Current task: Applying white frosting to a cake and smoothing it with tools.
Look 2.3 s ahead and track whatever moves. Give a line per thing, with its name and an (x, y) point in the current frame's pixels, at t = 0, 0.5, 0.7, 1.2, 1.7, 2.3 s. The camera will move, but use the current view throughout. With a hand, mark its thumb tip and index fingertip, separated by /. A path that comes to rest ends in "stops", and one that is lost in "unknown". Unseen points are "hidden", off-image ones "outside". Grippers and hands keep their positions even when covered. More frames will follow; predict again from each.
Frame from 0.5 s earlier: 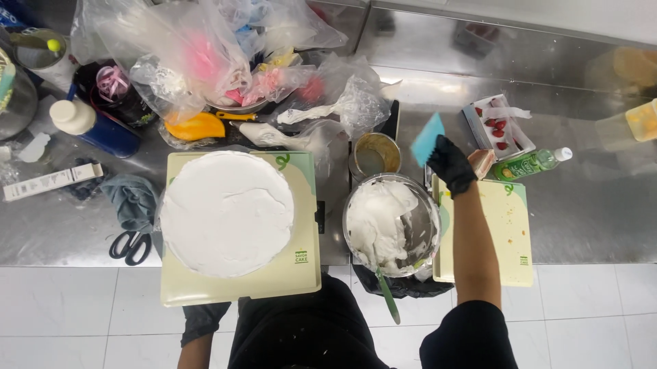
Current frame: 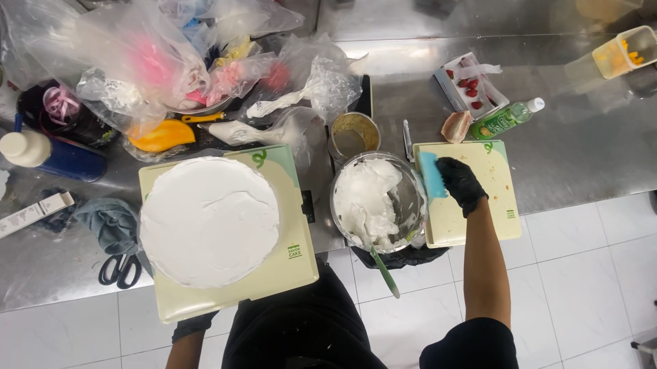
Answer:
blue plastic cake scraper: (432, 174) (487, 263) (371, 257) (297, 251) (287, 258) (296, 266)
white frosted cake on square board: (210, 222) (210, 222) (210, 222) (222, 219) (222, 224) (225, 236)
left hand: (194, 279)/(198, 258) (137, 249)/(170, 237) (147, 237)/(186, 232) (194, 256)/(211, 248) (191, 257)/(208, 253) (181, 259)/(202, 246)
right hand: (441, 164)/(436, 161) (462, 251)/(451, 235) (370, 273)/(369, 279) (290, 269)/(292, 270) (276, 278)/(281, 283) (284, 283)/(285, 286)

